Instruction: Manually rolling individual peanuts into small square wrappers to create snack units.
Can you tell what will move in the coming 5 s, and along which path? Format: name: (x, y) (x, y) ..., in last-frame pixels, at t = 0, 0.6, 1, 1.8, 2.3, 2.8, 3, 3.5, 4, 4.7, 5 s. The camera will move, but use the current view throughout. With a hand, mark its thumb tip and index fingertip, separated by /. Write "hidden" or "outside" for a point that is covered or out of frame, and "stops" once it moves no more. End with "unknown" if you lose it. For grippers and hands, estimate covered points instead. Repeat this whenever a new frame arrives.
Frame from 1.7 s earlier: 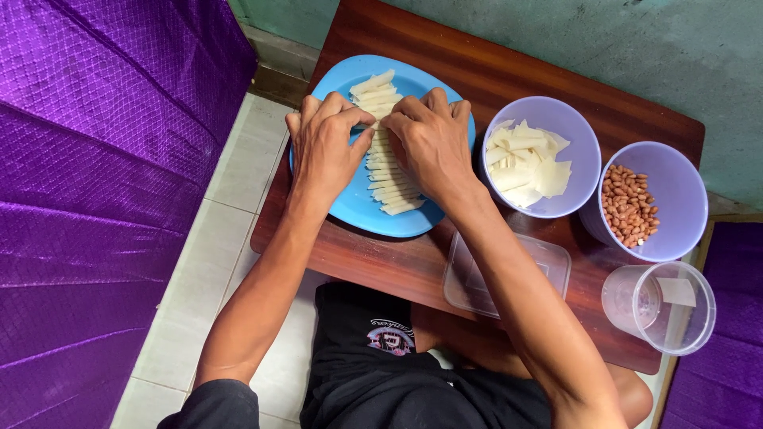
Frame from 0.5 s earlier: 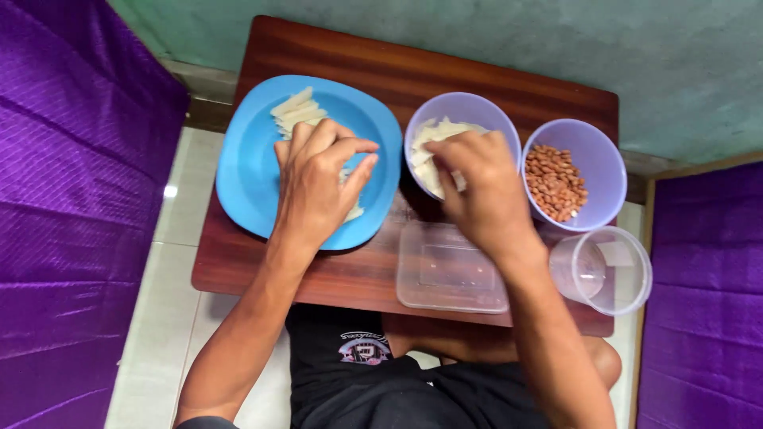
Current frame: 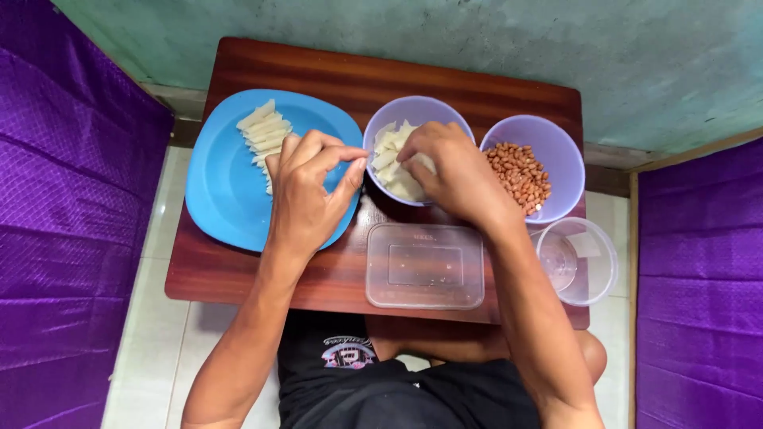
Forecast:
small white square wrapper: (418, 162) (442, 225) (447, 244) (436, 259) (435, 267) (425, 268) (424, 267) (431, 268) stops
left hand: (366, 160)/(370, 158) (445, 225)/(440, 228) (446, 241)/(440, 249) (426, 246)/(426, 232) (418, 242)/(424, 237) (421, 251)/(425, 248) (424, 249)/(428, 246) (473, 228)/(479, 224) (484, 157)/(485, 132) (484, 156)/(487, 133) (488, 156)/(491, 133)
right hand: (410, 168)/(408, 163) (456, 235)/(448, 204) (458, 248)/(456, 228) (453, 266)/(456, 252) (462, 290)/(458, 277) (439, 274)/(436, 270) (443, 271)/(439, 267) (484, 271)/(480, 264) (537, 173)/(524, 168) (531, 164)/(520, 155) (533, 168)/(528, 164)

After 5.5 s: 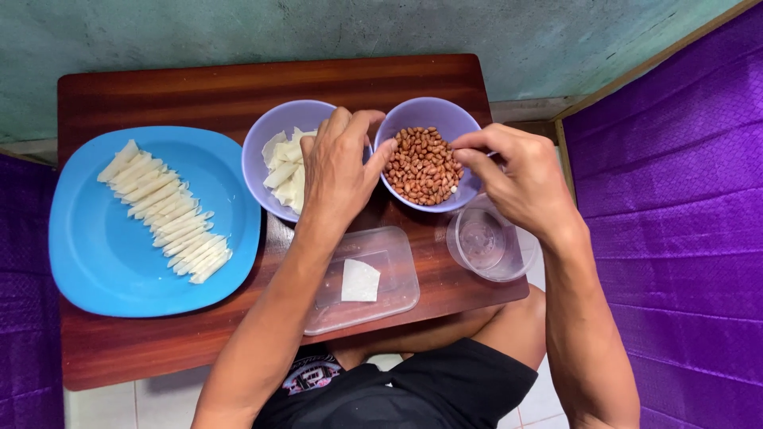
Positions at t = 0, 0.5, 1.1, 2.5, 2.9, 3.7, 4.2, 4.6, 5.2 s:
small white square wrapper: (360, 281) (360, 281) hidden (346, 278) stops
reddish-brown peanut: (454, 153) (487, 196) (404, 259) (352, 300) hidden hidden hidden hidden hidden
left hand: (393, 146)/(382, 121) (421, 204)/(429, 181) (401, 271)/(400, 262) (346, 308)/(344, 304) (349, 310)/(347, 302) (347, 306)/(344, 304) (347, 305)/(344, 303) (336, 302)/(337, 295) (344, 300)/(340, 300)
right hand: (459, 152)/(451, 151) (497, 200)/(486, 185) (406, 264)/(405, 247) (358, 307)/(356, 298) (357, 299)/(355, 298) (354, 299)/(352, 300) (354, 304)/(348, 305) (353, 297)/(352, 298) (351, 297)/(351, 295)

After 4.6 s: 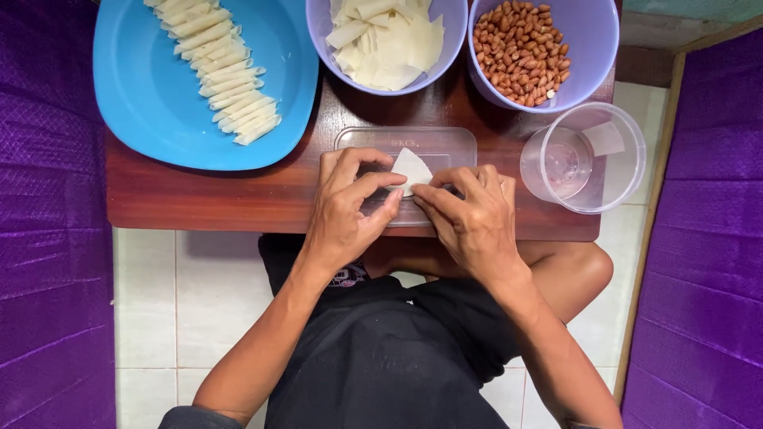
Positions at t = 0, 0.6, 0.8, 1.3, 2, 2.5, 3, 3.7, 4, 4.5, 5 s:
left hand: (403, 191)/(405, 183) (409, 192)/(405, 191) (408, 192)/(405, 191) (407, 191)/(406, 184) (409, 190)/(407, 182) (409, 185)/(406, 180) (408, 186)/(407, 179) (406, 183)/(403, 178) (404, 180)/(402, 173) (399, 179)/(397, 167) (397, 182)/(394, 157)
right hand: (421, 191)/(418, 192) (418, 190)/(418, 188) (419, 191)/(417, 187) (418, 185)/(416, 184) (419, 180)/(419, 181) (418, 180)/(417, 181) (417, 180)/(416, 179) (416, 176)/(417, 174) (414, 175)/(413, 177) (409, 169)/(411, 170) (417, 174)/(414, 168)

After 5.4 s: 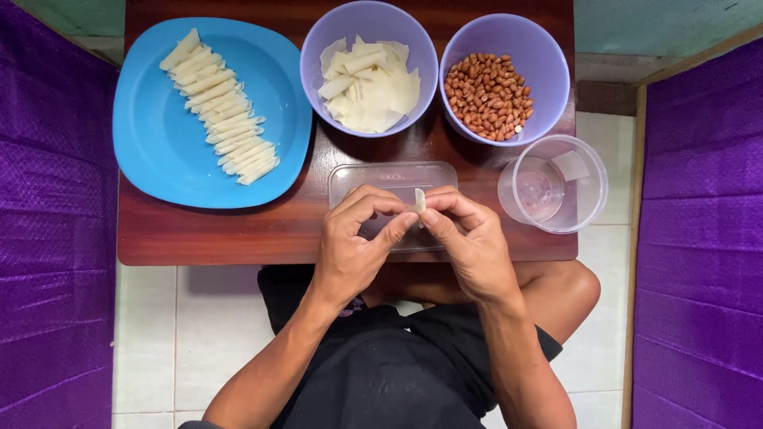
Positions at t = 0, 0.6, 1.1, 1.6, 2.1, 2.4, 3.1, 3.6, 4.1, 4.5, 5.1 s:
small white square wrapper: (420, 201) (421, 212) (414, 199) (423, 218) (435, 203) (433, 197) (451, 191) (408, 202) (371, 202) (382, 196) (299, 205)
left hand: (416, 217)/(411, 215) (427, 224)/(415, 202) (417, 210)/(409, 202) (433, 230)/(412, 213) (440, 220)/(437, 202) (431, 193)/(430, 183) (450, 210)/(447, 209) (408, 202)/(410, 196) (375, 218)/(367, 187) (389, 217)/(390, 218) (305, 213)/(299, 194)
right hand: (423, 213)/(413, 211) (427, 223)/(404, 220) (429, 216)/(414, 194) (437, 228)/(417, 217) (444, 209)/(433, 208) (440, 204)/(429, 200) (452, 194)/(433, 191) (414, 211)/(404, 211) (378, 210)/(368, 207) (389, 203)/(375, 204) (316, 207)/(306, 204)

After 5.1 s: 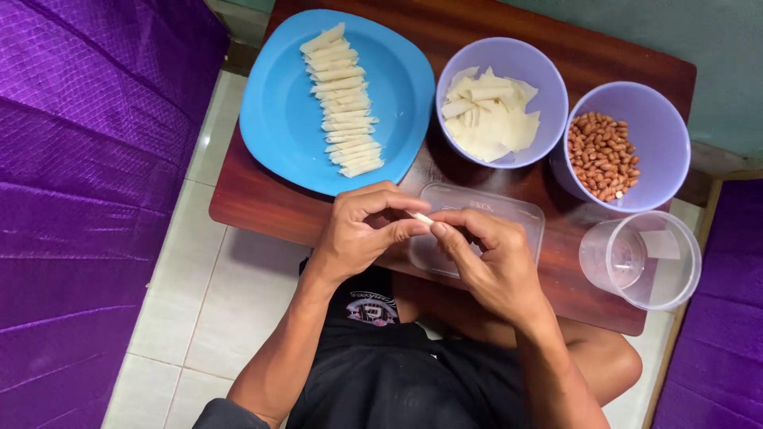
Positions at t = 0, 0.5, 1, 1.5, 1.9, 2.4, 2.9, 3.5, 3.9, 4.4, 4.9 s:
small white square wrapper: (422, 219) (348, 81) (326, 63) (330, 65) (326, 61) hidden hidden hidden hidden hidden hidden
small white square wrapper: hidden hidden hidden hidden hidden hidden hidden hidden hidden (529, 113) (526, 215)
left hand: (428, 228)/(426, 209) (311, 77)/(313, 70) (319, 68)/(319, 57) (317, 68)/(317, 68) (315, 67)/(315, 60) (341, 67)/(346, 61) (498, 127)/(500, 126) (498, 115)/(487, 116) (488, 104)/(486, 107) (516, 118)/(552, 78) (526, 212)/(534, 188)
right hand: (436, 225)/(426, 219) (367, 90)/(358, 82) (352, 62)/(344, 59) (351, 58)/(346, 63) (348, 63)/(343, 60) (391, 104)/(381, 86) (569, 179)/(581, 150) (570, 189)/(583, 165) (571, 187)/(576, 165) (574, 194)/(572, 174) (541, 222)/(531, 219)

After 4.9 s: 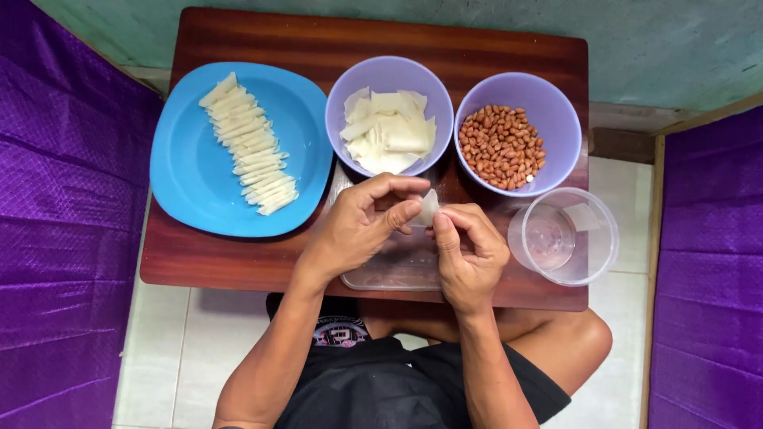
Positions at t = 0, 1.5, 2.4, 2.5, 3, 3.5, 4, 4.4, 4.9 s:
small white square wrapper: (424, 210) (409, 238) (414, 239) (414, 238) (414, 237) (412, 235) (417, 234) stops
left hand: (420, 208)/(428, 183) (394, 223)/(398, 216) (405, 237)/(400, 235) (404, 236)/(401, 235) (406, 243)/(401, 235) (399, 232)/(402, 218) (403, 229)/(404, 222) (478, 155)/(469, 136) (478, 155)/(466, 146)
right hand: (438, 214)/(431, 213) (411, 251)/(412, 245) (422, 244)/(422, 241) (419, 244)/(421, 240) (424, 242)/(424, 239) (427, 245)/(428, 236) (448, 252)/(442, 243) (492, 166)/(501, 111) (491, 125)/(485, 108)

